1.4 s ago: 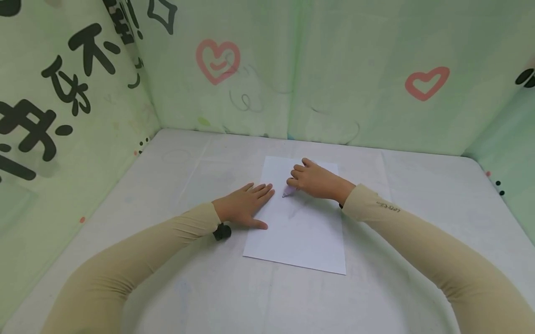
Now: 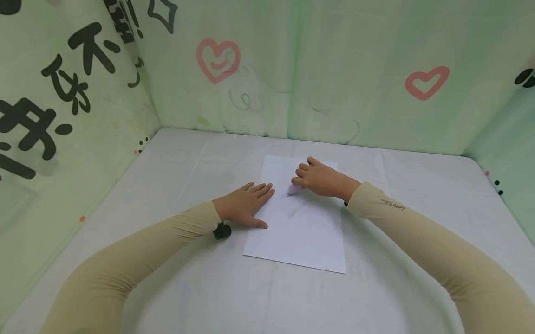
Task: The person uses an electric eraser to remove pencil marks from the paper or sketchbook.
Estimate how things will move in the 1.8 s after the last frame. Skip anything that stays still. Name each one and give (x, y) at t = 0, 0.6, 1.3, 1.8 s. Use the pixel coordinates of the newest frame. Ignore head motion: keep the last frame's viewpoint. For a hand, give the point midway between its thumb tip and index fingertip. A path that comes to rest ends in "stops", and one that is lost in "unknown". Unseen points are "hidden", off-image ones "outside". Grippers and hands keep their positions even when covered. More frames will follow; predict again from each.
light purple electric eraser: (295, 188) (300, 186) (342, 174) (375, 192)
right hand: (307, 184) (313, 183) (352, 178) (379, 194)

